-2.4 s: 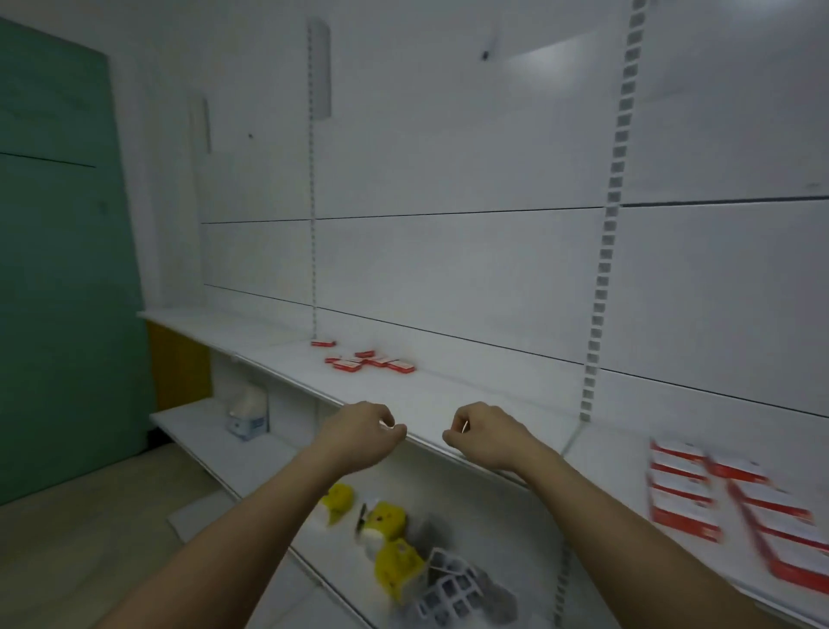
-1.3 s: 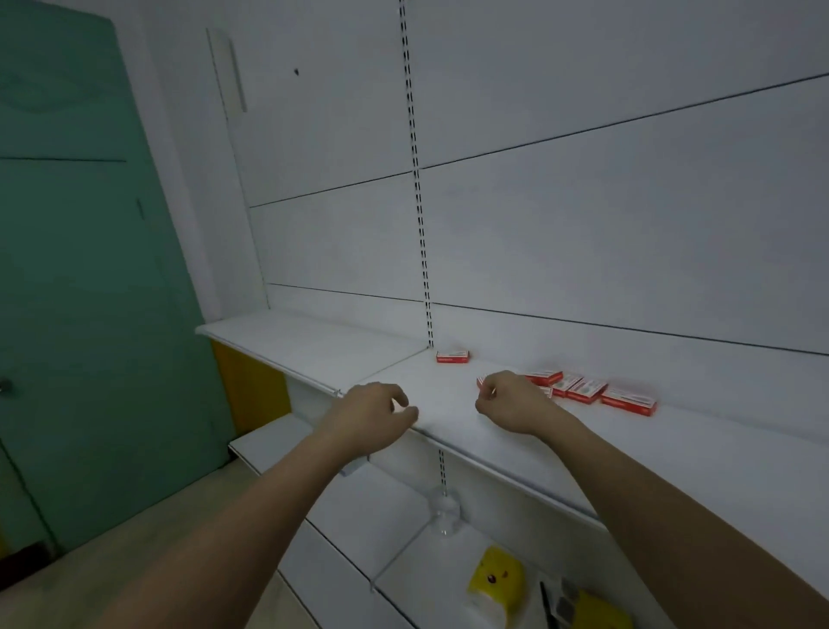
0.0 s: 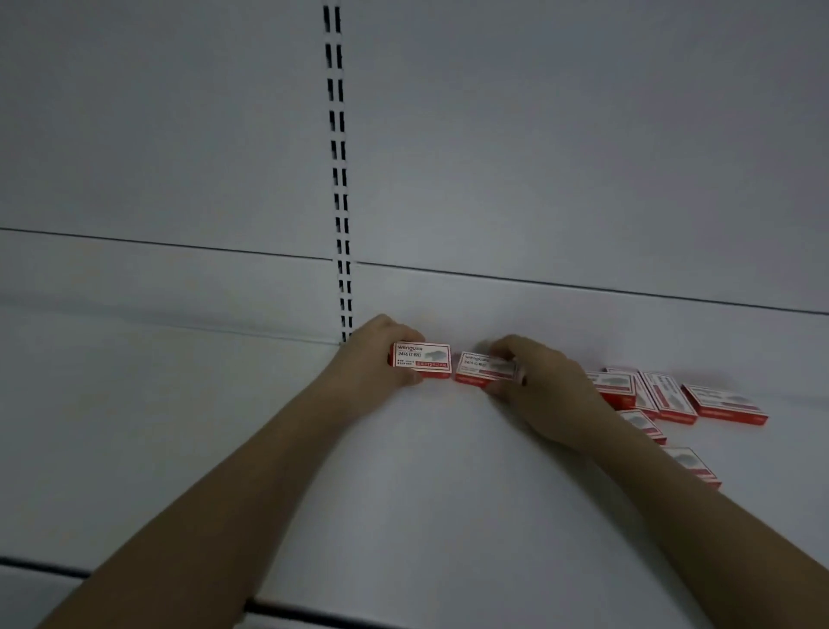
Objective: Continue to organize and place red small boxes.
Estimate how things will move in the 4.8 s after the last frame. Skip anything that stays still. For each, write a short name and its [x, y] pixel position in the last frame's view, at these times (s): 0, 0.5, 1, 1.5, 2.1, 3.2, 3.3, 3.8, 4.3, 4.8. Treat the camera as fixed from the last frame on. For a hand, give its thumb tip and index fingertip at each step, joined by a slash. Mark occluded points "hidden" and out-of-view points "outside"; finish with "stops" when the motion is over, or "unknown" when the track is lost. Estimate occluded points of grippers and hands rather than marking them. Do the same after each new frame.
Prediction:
small red and white staple box: [421, 359] [415, 318] [407, 332] [447, 334] [618, 417] hidden hidden hidden hidden outside
small red and white staple box: [484, 370] [500, 324] [495, 337] [530, 350] outside hidden hidden hidden hidden outside
left hand: [418, 379]/[427, 346] [405, 343]/[412, 296] [400, 355]/[406, 313] [437, 360]/[441, 325] [601, 452]/[610, 396] unknown
right hand: [485, 378]/[483, 349] [519, 345]/[509, 302] [508, 356]/[504, 319] [537, 374]/[536, 336] outside unknown

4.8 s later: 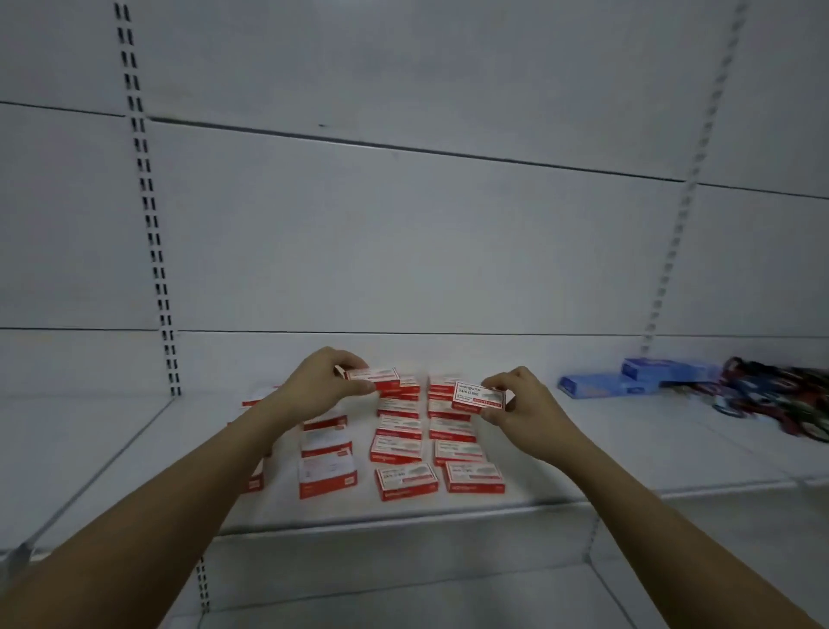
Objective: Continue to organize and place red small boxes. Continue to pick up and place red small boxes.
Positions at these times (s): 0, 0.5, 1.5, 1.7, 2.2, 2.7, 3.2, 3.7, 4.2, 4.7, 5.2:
small red and white staple box: [373, 379] [398, 398] hidden hidden hidden hidden hidden hidden hidden hidden hidden
small red and white staple box: [478, 398] [446, 395] hidden hidden hidden hidden hidden hidden hidden hidden hidden
left hand: [375, 382]/[370, 374] [396, 402]/[391, 391] [49, 452]/[24, 457] outside outside outside outside outside outside outside outside
right hand: [478, 406]/[480, 384] [451, 398]/[451, 391] [161, 409]/[173, 419] outside outside outside outside outside outside outside outside

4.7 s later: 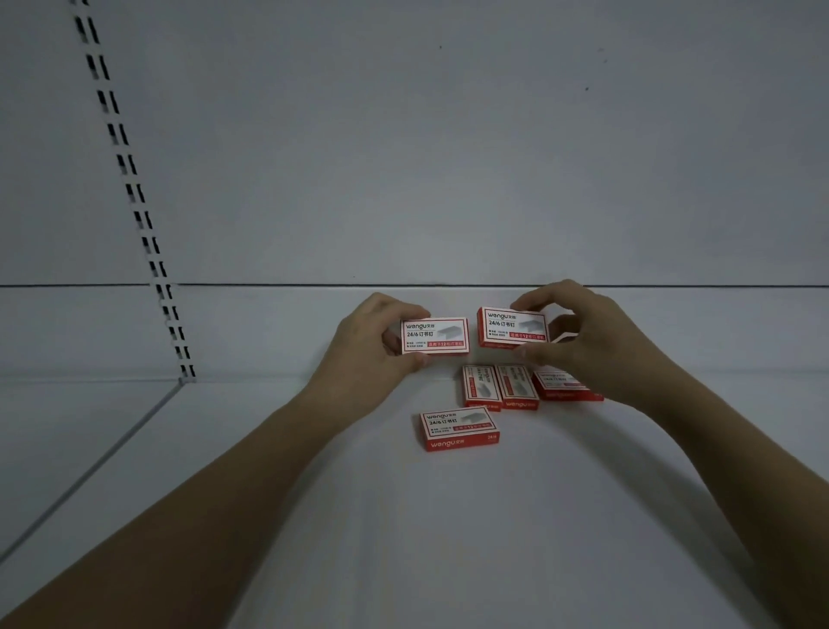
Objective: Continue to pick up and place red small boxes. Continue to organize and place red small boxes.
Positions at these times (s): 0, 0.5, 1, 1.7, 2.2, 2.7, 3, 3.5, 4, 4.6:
small red and white staple box: [435, 336] [497, 333] outside outside outside outside outside outside outside outside
small red and white staple box: [512, 327] [579, 334] outside hidden outside outside outside outside outside outside
left hand: [426, 354]/[429, 312] [491, 356]/[493, 320] outside unknown
right hand: [514, 346]/[515, 307] [582, 363]/[585, 321] outside unknown

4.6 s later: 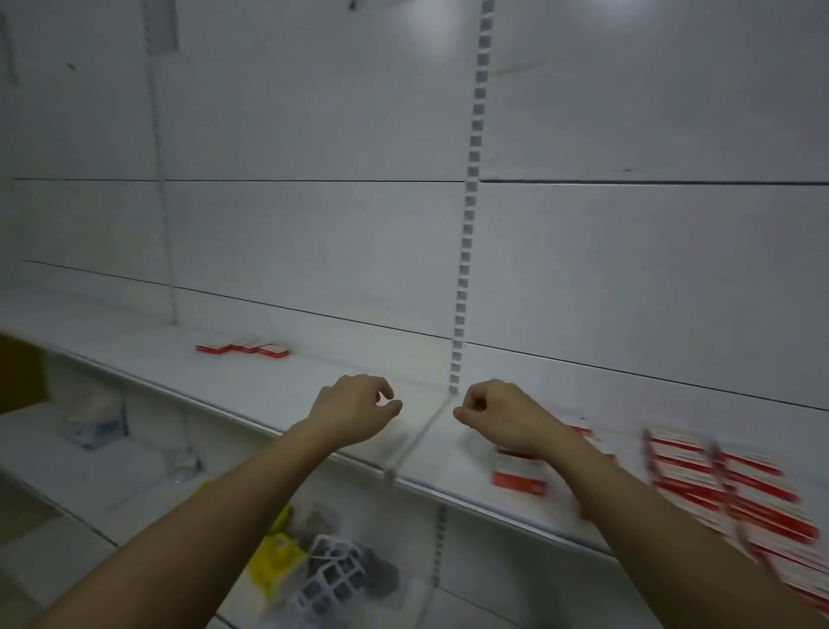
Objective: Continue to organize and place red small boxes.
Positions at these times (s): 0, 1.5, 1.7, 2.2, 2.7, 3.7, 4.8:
small red and white staple box: [214, 348] [209, 346] [216, 348] [217, 331] [217, 326] [227, 335] [505, 542]
small red and white staple box: [273, 350] [273, 350] [276, 353] [272, 348] [260, 329] [289, 359] outside
left hand: [402, 399]/[392, 395] [201, 351]/[209, 337] [209, 354]/[221, 345] [216, 341]/[223, 326] [216, 336]/[224, 317] [230, 348]/[247, 332] [515, 574]/[552, 518]
right hand: [456, 411]/[472, 425] [281, 338]/[279, 341] [268, 341]/[278, 346] [259, 352]/[263, 342] [248, 336]/[252, 320] [267, 365]/[290, 345] outside

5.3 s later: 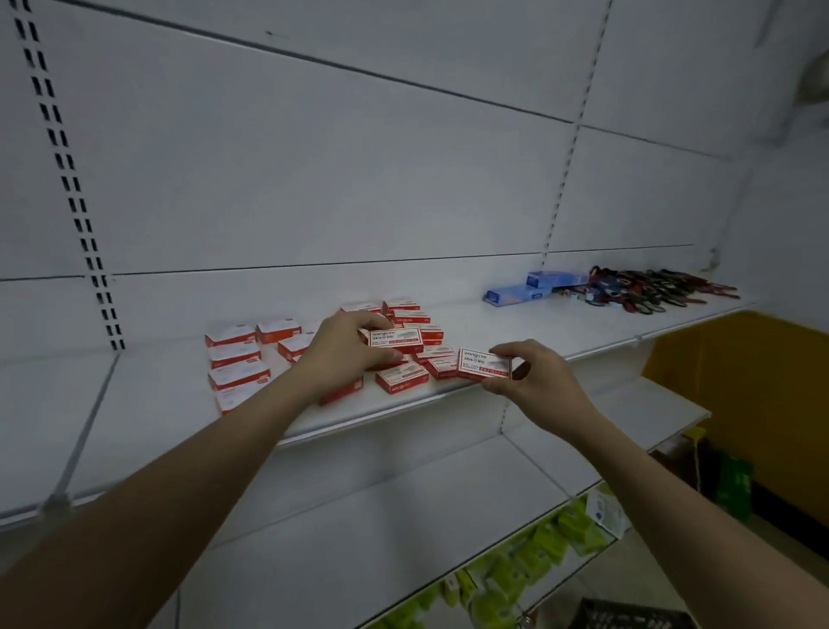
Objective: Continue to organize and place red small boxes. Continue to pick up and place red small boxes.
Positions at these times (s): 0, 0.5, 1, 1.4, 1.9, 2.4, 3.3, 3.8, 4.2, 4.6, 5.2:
small red and white staple box: [395, 338] [420, 326] [430, 341] [434, 339] [429, 352] [423, 370] hidden hidden hidden hidden hidden
small red and white staple box: [484, 364] [460, 328] [431, 344] [428, 345] [436, 345] stops
left hand: [403, 351]/[393, 322] [395, 343]/[381, 323] [395, 357]/[385, 341] [399, 353]/[386, 336] [355, 357]/[331, 361] outside unknown
right hand: [483, 380]/[491, 347] [465, 337]/[465, 316] [439, 347]/[441, 336] [438, 339]/[440, 335] [402, 338]/[398, 348] [62, 552]/[105, 536] outside outside outside outside outside

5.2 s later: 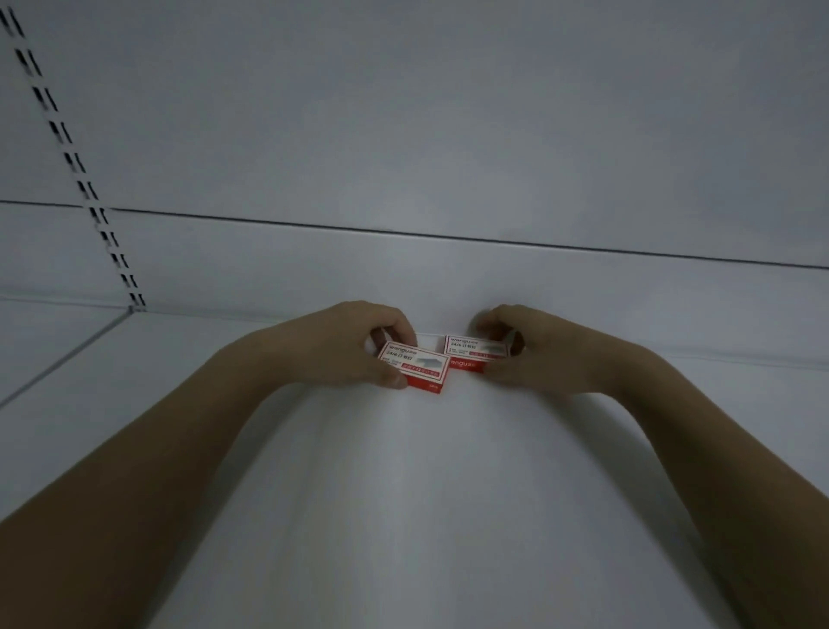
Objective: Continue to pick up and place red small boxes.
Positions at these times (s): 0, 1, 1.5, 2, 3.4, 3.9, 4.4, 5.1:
small red and white staple box: [414, 366] [405, 277] [443, 286] [677, 401] hidden outside outside outside
small red and white staple box: [475, 353] [478, 283] [552, 313] outside hidden outside outside outside
left hand: [408, 380]/[416, 348] [401, 301]/[398, 255] [433, 314]/[437, 270] [664, 434]/[674, 371] unknown
right hand: [478, 366]/[471, 330] [484, 305]/[476, 254] [553, 345]/[549, 288] outside unknown

